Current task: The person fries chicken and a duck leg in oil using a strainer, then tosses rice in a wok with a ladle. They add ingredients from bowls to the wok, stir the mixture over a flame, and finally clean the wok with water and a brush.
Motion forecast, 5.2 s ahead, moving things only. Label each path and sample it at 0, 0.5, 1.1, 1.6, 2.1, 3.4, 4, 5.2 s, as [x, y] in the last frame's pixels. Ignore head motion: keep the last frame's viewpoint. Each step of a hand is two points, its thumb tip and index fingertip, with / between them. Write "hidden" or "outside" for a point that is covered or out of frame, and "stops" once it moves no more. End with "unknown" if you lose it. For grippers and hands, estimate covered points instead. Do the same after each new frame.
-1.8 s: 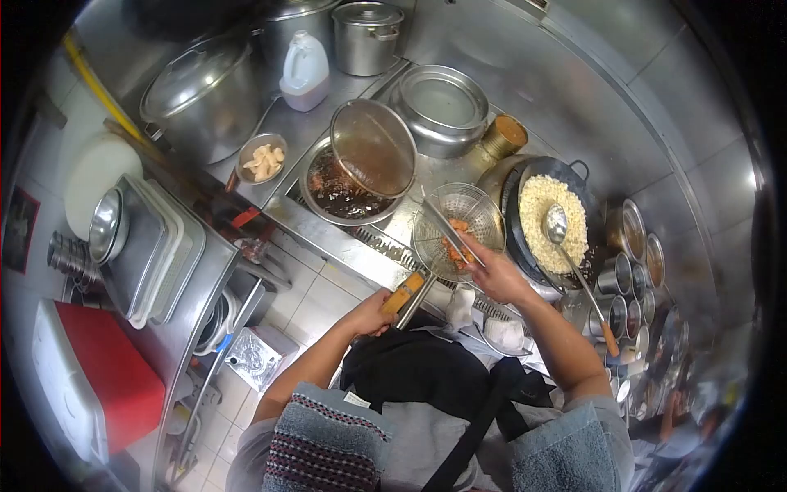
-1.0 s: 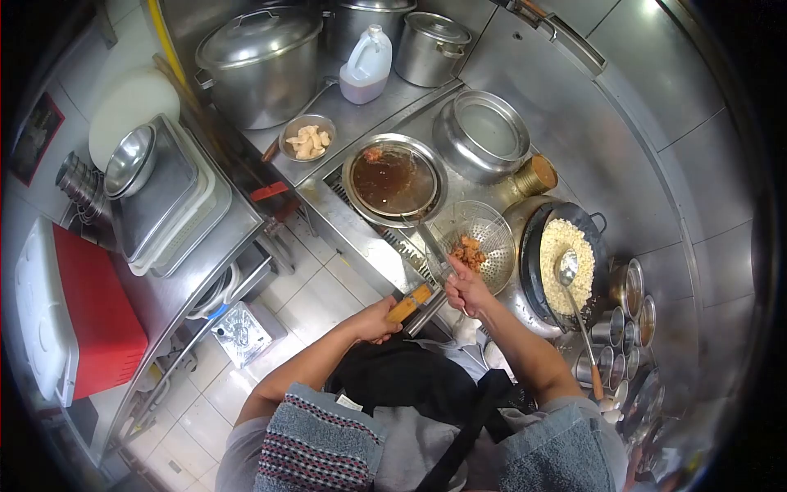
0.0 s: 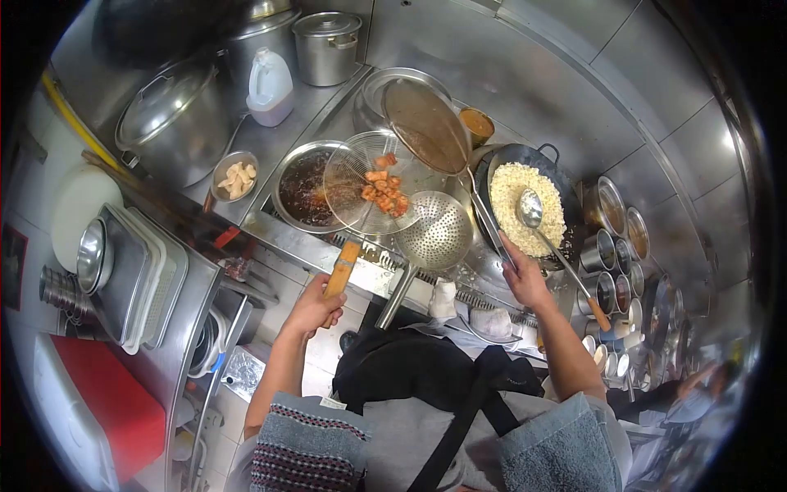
wire spider strainer with wooden handle: [375, 184] [267, 156] [229, 172] [224, 181] [218, 187] [362, 178] [395, 163] [372, 161]
fine mesh skimmer with metal handle: [425, 125] [370, 137] [314, 186] [313, 188] [321, 184] [428, 160] [479, 190] [478, 199]
fried chicken pieces: [385, 192] [275, 159] [235, 172] [227, 184] [225, 188] [369, 180] [402, 168] [378, 166]
fried duck leg: hidden hidden hidden [330, 197] [316, 189] [373, 160] [439, 190] [414, 236]
left hand: [347, 293]/[338, 282] [265, 284]/[254, 272] [244, 299]/[234, 290] [242, 310]/[232, 300] [238, 311]/[227, 302] [331, 286]/[319, 272] [358, 262]/[350, 251] [345, 265]/[334, 256]
right hand: [509, 261]/[505, 229] [453, 245]/[448, 218] [417, 217]/[386, 199] [423, 219]/[407, 201] [413, 255]/[404, 236] [462, 284]/[460, 256] [531, 323]/[528, 296] [508, 318]/[509, 289]

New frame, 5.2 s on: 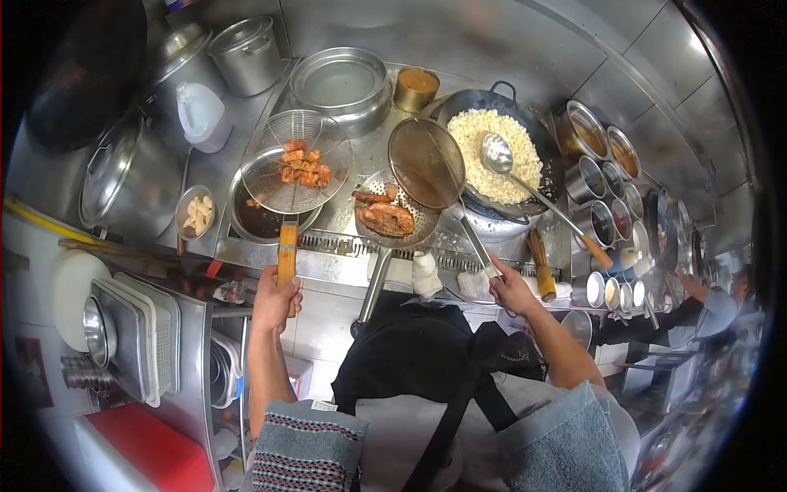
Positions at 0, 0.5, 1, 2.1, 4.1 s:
wire spider strainer with wooden handle: [296, 164] [282, 179] [240, 199] [167, 197] [299, 191]
fine mesh skimmer with metal handle: [427, 164] [377, 109] [296, 118] [274, 196] [283, 197]
fried chicken pieces: [304, 166] [287, 182] [245, 200] [174, 194] [303, 190]
left hand: [299, 275]/[289, 269] [291, 293]/[282, 285] [272, 299]/[263, 294] [224, 302]/[216, 298] [300, 285]/[297, 283]
right hand: [492, 282]/[486, 250] [470, 248]/[466, 215] [387, 222]/[376, 195] [356, 232]/[340, 225] [569, 339]/[571, 335]

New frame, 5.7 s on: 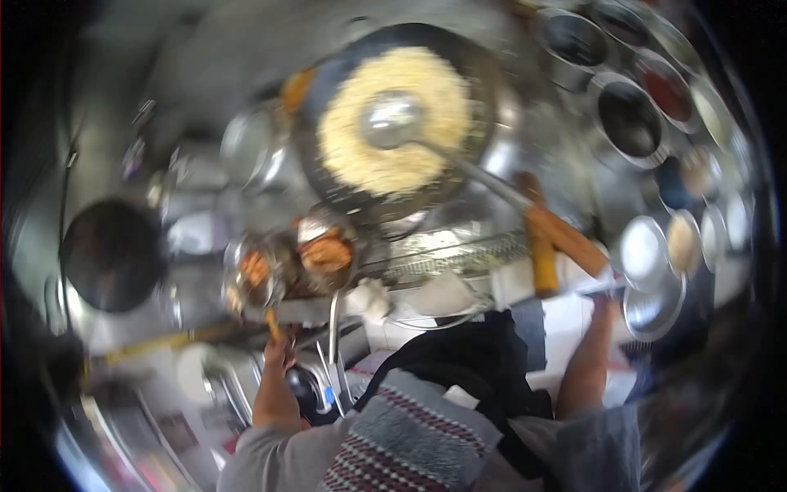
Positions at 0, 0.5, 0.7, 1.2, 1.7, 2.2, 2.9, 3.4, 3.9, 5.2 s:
wire spider strainer with wooden handle: [255, 271] [240, 276] [239, 276] [228, 284] [227, 287] [228, 286] [229, 287] [227, 290] [226, 289] [232, 295]
fried chicken pieces: [255, 267] [244, 271] [243, 271] [230, 281] [229, 285] [230, 285] [230, 286] [229, 289] [229, 289] [235, 295]
long metal tongs: hidden [631, 360] [710, 421] [369, 144] [249, 254] [222, 263] [263, 250] [226, 227] [249, 242] [297, 304]
left hand: [284, 332]/[286, 335] [279, 340]/[280, 339] [276, 341]/[278, 340] [266, 341]/[269, 339] stops
right hand: [608, 289]/[606, 285] [680, 375]/[669, 390] unknown

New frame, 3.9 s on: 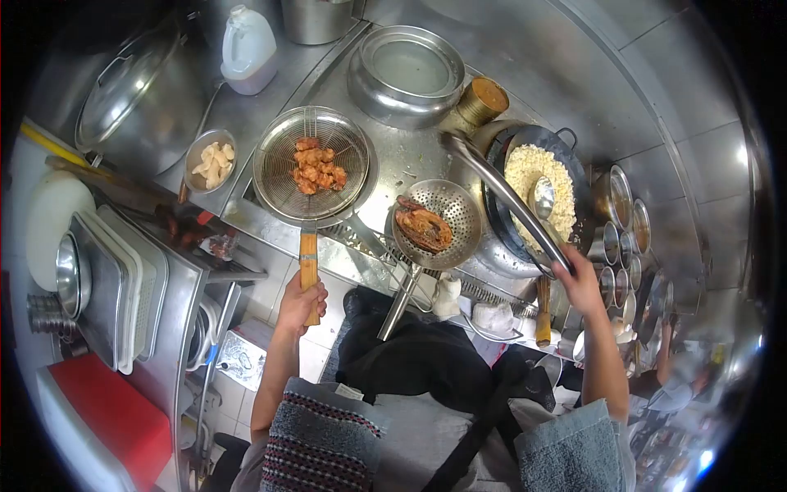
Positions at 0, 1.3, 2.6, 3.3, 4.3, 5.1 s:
wire spider strainer with wooden handle: [311, 164] [327, 178] [263, 135] [280, 155] [465, 160] [629, 258]
fried chicken pieces: [317, 167] [328, 179] [270, 136] [283, 155] [506, 188] [640, 290]
fried duck leg: [423, 226] [423, 226] [354, 156] [311, 183] stops
long metal tongs: [507, 197] [508, 283] [425, 224] [445, 220] [573, 326] hidden
left hand: [323, 284]/[319, 279] [331, 287]/[317, 272] [280, 282]/[276, 264] [301, 297]/[295, 280] [479, 283]/[478, 277] [582, 321]/[588, 304]
right hand: [554, 262]/[558, 241] [545, 312]/[541, 287] [469, 267]/[460, 261] [489, 242]/[485, 249] [556, 349]/[562, 341] [499, 441]/[504, 435]

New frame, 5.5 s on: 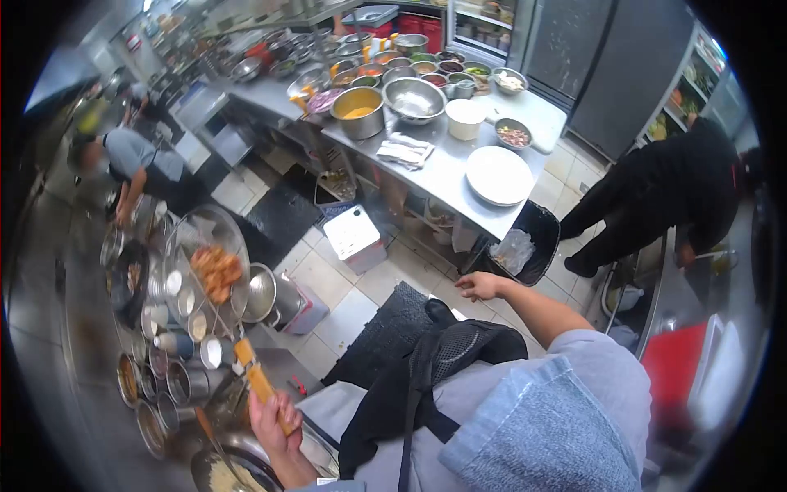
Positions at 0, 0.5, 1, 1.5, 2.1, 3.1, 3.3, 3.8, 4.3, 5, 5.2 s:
wire spider strainer with wooden handle: [208, 264] [405, 74] [410, 62] [353, 64] outside outside stops
fried chicken pieces: [215, 271] [385, 95] [415, 101] [418, 104] [418, 104] hidden hidden hidden hidden hidden hidden
metal ladle with wooden handle: [225, 461] [225, 461] [225, 461] [225, 461] [225, 461] outside outside outside outside outside outside
black wok with rice: [234, 475] [234, 475] [234, 475] [234, 475] [234, 475] [234, 475] [234, 475] [234, 475] outside stops
folded white cloth: [354, 485] [354, 485] [354, 485] [354, 485] [354, 485] [354, 485] [352, 487] outside [270, 491] [286, 487] [276, 487]
left hand: [272, 393]/[262, 378] [417, 141]/[411, 134] [419, 131]/[405, 114] [386, 149]/[366, 135] outside outside [347, 478]/outside outside outside/[261, 488] [277, 490]/[276, 488] [269, 490]/[269, 485]
right hand: [463, 293]/[457, 284] [532, 272]/[527, 265] [544, 280]/[539, 275] [539, 256]/[530, 255] [348, 264]/[339, 275] outside unknown

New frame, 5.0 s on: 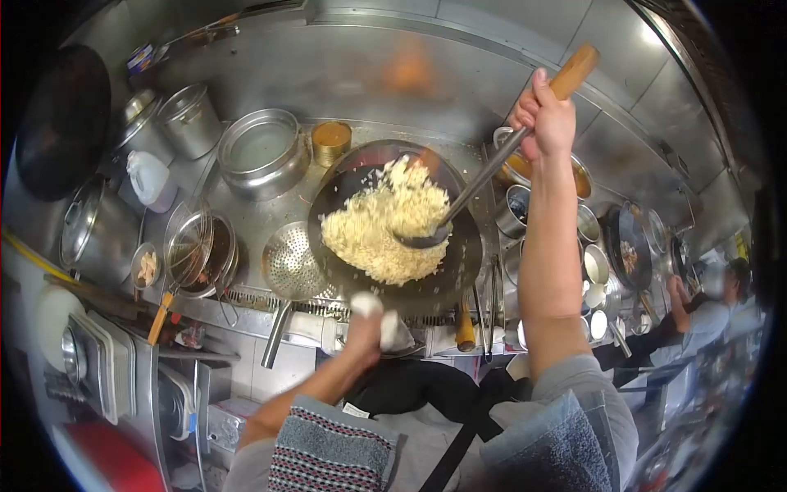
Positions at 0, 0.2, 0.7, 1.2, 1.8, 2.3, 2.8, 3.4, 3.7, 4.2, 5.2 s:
wire spider strainer with wooden handle: [188, 242] [188, 242] [188, 242] [188, 242] [188, 242] [188, 242] [188, 242] [146, 239] [104, 251] [203, 250] [231, 258]
fine mesh skimmer with metal handle: [204, 253] [204, 253] [204, 253] [204, 253] [204, 253] [204, 253] [204, 253] [197, 252] [203, 209] [271, 180] [212, 235]
fried duck leg: [194, 261] [194, 261] [194, 261] [194, 261] [194, 261] [194, 261] [194, 261] [175, 275] [155, 277] hidden hidden
metal ladle with wooden handle: [489, 169] [440, 194] [432, 233] [429, 187] [415, 200] [427, 209] [427, 239] stops
black wok with rice: [393, 228] [397, 210] [398, 198] stops
folded white cloth: [376, 317] [385, 287] [386, 266] [388, 266] [386, 265] [310, 325] [293, 328] [270, 333] stops
left hand: [383, 305]/[385, 300] [389, 276]/[393, 278] [393, 258]/[393, 255] [397, 257]/[397, 256] [391, 254]/[393, 258] [306, 327]/[301, 313] [201, 333]/[197, 323] [155, 339]/[150, 335] [134, 351]/[128, 343] [204, 349]/[203, 337] [131, 277]/[129, 279]
right hand: [528, 70]/[530, 93] [463, 107]/[467, 124] [472, 280]/[454, 270] [457, 249]/[457, 213] [459, 263]/[444, 228] [466, 263]/[454, 231] [233, 305]/[235, 305] [221, 306]/[218, 288] [232, 292]/[227, 272] [281, 300]/[291, 273] [230, 312]/[231, 293]

